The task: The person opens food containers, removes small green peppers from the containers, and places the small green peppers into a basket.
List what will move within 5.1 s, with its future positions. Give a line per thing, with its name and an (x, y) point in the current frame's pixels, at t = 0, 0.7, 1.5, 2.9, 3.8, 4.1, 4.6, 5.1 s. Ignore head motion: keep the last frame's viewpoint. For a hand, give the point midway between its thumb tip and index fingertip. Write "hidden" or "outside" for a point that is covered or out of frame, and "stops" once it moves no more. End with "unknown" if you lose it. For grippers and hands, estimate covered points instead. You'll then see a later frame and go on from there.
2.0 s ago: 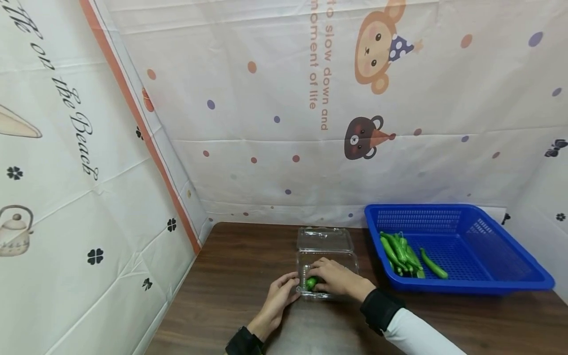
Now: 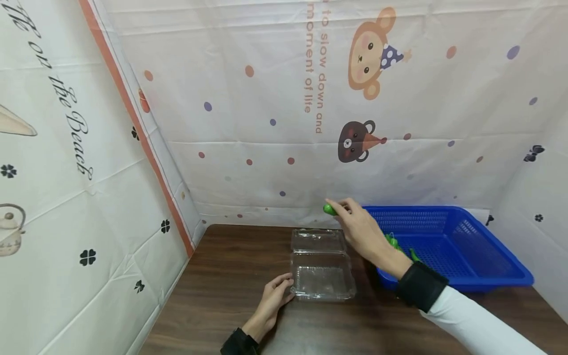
small green pepper: (331, 210) (383, 188) (411, 202) (417, 255) (416, 262) (416, 262) (422, 263) (422, 263)
right hand: (334, 211) (382, 186) (410, 196) (415, 245) (417, 258) (417, 259) (422, 249) (416, 226)

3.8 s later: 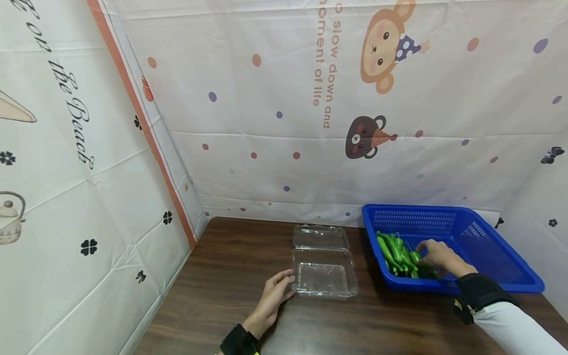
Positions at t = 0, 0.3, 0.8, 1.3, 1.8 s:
right hand: (423, 259) (422, 260) (429, 250) (424, 227) (380, 239)

